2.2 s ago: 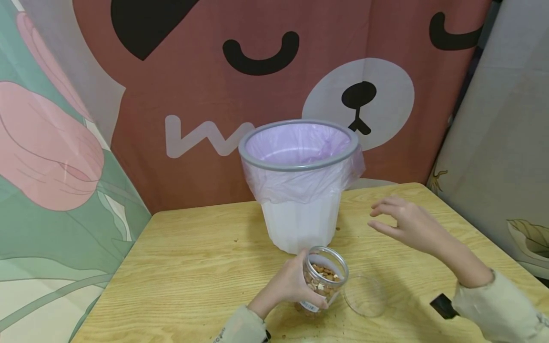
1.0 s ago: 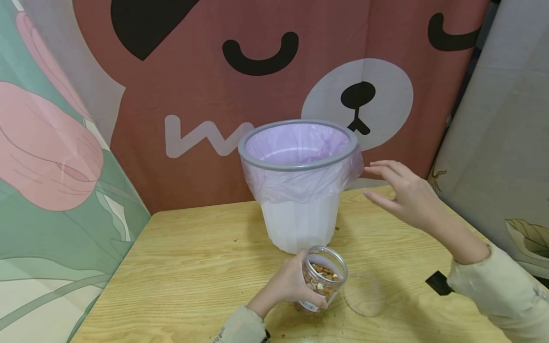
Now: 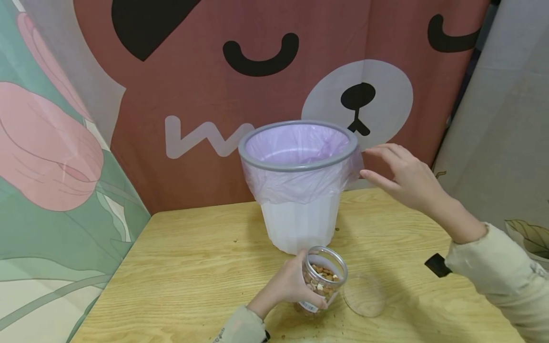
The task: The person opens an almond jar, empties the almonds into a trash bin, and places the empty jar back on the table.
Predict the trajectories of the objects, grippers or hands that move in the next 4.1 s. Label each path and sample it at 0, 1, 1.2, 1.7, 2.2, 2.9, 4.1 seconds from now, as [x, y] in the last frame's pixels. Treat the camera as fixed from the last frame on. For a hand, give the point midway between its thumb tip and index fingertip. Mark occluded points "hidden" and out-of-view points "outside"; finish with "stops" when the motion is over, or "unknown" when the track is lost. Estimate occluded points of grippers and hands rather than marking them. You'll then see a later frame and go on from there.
clear plastic almond jar: [322, 279] [322, 279] [322, 279] [322, 278] [322, 280] [322, 278] [314, 260]
right hand: [368, 164] [353, 155] [352, 154] [347, 156] stops

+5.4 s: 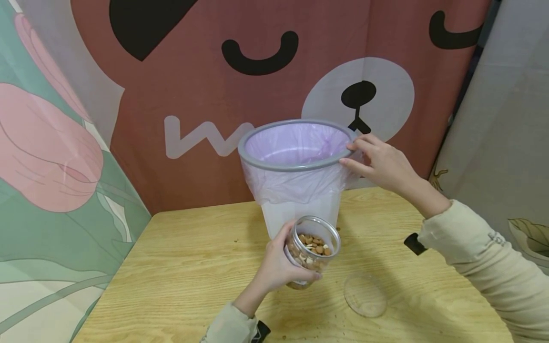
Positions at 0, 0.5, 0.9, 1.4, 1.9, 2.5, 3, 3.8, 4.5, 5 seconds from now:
clear plastic almond jar: [310, 251] [311, 250] [307, 246] [303, 241] [299, 232] [293, 226] [289, 216] [278, 192] [266, 172] [256, 158]
left hand: [317, 247] [317, 246] [313, 243] [306, 237] [300, 232] [296, 226] [291, 216] [281, 193] [269, 170] [260, 157]

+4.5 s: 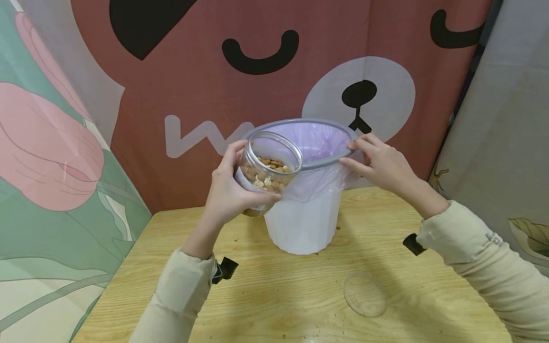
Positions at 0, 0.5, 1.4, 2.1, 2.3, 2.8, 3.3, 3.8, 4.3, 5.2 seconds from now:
clear plastic almond jar: [266, 171] [255, 157] [240, 142] [239, 138] [237, 136] [237, 133] stops
left hand: [269, 170] [260, 156] [244, 138] [243, 134] [241, 132] [242, 129] [247, 131] stops

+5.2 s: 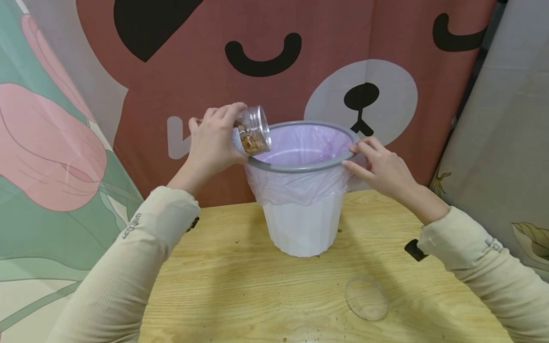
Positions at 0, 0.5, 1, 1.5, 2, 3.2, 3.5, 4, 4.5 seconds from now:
clear plastic almond jar: [237, 132] [238, 134] [241, 133] [243, 132] [247, 130] [246, 129] [247, 129] stops
left hand: [249, 133] [251, 133] [255, 133] [256, 133] [259, 129] stops

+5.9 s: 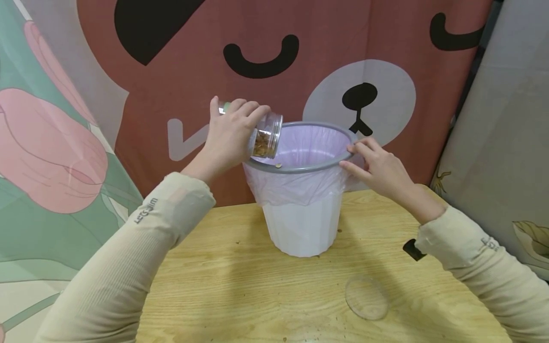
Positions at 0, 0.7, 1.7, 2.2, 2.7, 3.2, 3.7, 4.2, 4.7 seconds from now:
clear plastic almond jar: [251, 130] [255, 132] [252, 129] [254, 128] [254, 126] [253, 124] [256, 122] stops
left hand: [259, 126] [262, 124] [260, 126] [262, 120] [261, 122] [261, 122] [264, 122] [272, 123] [273, 120]

